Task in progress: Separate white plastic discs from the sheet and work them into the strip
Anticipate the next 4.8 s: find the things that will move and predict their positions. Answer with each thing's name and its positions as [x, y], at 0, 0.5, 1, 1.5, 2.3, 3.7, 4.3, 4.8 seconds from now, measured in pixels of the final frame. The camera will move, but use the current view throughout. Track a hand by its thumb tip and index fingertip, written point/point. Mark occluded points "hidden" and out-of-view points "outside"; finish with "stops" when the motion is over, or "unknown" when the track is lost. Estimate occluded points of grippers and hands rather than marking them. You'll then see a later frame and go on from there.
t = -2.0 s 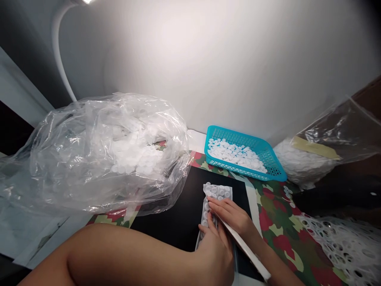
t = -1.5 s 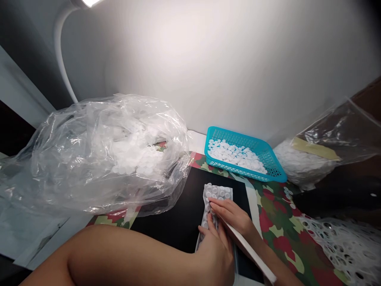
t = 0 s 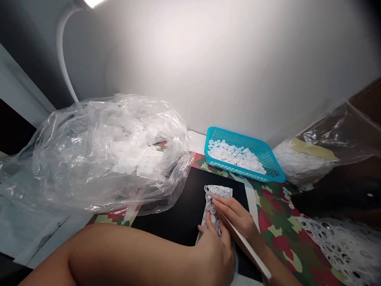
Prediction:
long thin white stick tool: [243, 241] [250, 233] [255, 222] [257, 221] [247, 229] [247, 248] [247, 236] [247, 241]
left hand: [226, 252]/[230, 235] [227, 251]/[231, 237] [225, 248]/[232, 238] [225, 249]/[230, 235] [224, 250]/[226, 236] [220, 255]/[226, 241] [220, 251]/[227, 238] [225, 255]/[228, 238]
right hand: [221, 211]/[211, 202] [225, 206]/[217, 198] [228, 201]/[222, 196] [226, 209]/[222, 210] [217, 220]/[212, 218] [215, 221]/[204, 214] [216, 216]/[208, 214] [216, 222]/[208, 221]

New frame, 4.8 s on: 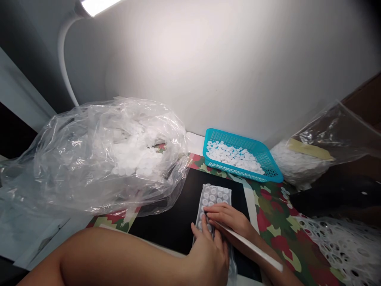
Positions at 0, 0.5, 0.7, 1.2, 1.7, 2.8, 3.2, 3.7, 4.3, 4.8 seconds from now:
right hand: [215, 223]/[206, 222] [214, 219]/[204, 214] stops

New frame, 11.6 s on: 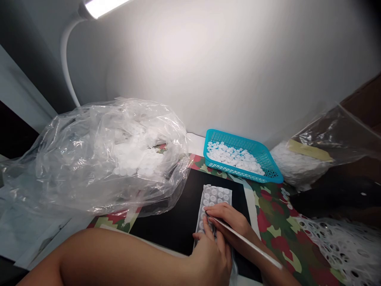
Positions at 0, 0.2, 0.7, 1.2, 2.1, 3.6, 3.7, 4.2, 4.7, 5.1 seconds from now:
long thin white stick tool: [245, 240] [245, 240] [244, 240] [244, 240] [245, 240] [244, 239] [244, 239] [245, 248] [247, 245] [251, 233]
right hand: [214, 219]/[206, 215] [215, 219]/[206, 216] [215, 220]/[206, 216] [215, 220]/[206, 217] [215, 219]/[207, 216] [214, 219]/[206, 216] [214, 219]/[206, 216] [216, 220]/[205, 214] [220, 216]/[208, 209] [221, 209]/[213, 205]

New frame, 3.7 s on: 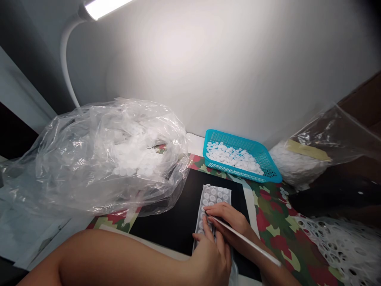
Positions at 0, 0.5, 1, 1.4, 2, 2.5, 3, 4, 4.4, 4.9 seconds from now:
long thin white stick tool: [243, 238] [244, 247] [247, 244] [250, 232] [245, 234] [245, 237] [275, 213] [252, 222] stops
left hand: [225, 257]/[227, 239] [221, 258]/[229, 241] [221, 256]/[229, 241] [223, 256]/[228, 241] [222, 261]/[229, 243] [219, 280]/[231, 240] [216, 285]/[233, 242] [219, 263]/[233, 240] stops
right hand: [214, 218]/[206, 215] [215, 220]/[204, 214] [219, 216]/[208, 209] [221, 209]/[212, 205] [216, 219]/[209, 217] [217, 215]/[207, 208] [242, 190]/[237, 186] [225, 208]/[219, 206] [223, 212]/[217, 208] [223, 217]/[217, 219]

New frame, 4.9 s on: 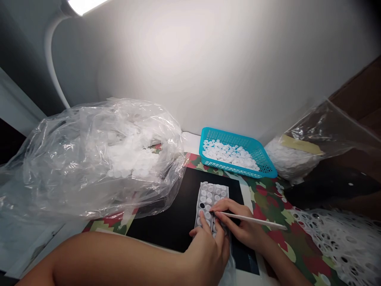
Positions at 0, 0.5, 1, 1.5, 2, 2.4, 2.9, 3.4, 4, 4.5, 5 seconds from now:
long thin white stick tool: [248, 219] [249, 222] [249, 224] [250, 223] [248, 222] [249, 232] [251, 244] [250, 225] [250, 244] [270, 213] [260, 218]
left hand: [219, 259]/[229, 236] [220, 258]/[228, 236] [221, 257]/[228, 235] [221, 260]/[229, 236] [219, 267]/[228, 236] [220, 264]/[228, 236] [223, 257]/[229, 238] [222, 254]/[228, 237] [226, 257]/[226, 239] [224, 280]/[227, 239] [225, 255]/[227, 237]
right hand: [220, 214]/[214, 217] [220, 215]/[214, 214] [220, 215]/[214, 214] [220, 215]/[213, 214] [219, 214]/[213, 213] [218, 217]/[211, 215] [220, 214]/[209, 206] [221, 213]/[211, 209] [218, 218]/[207, 209] [237, 195]/[229, 187] [230, 201]/[222, 196]

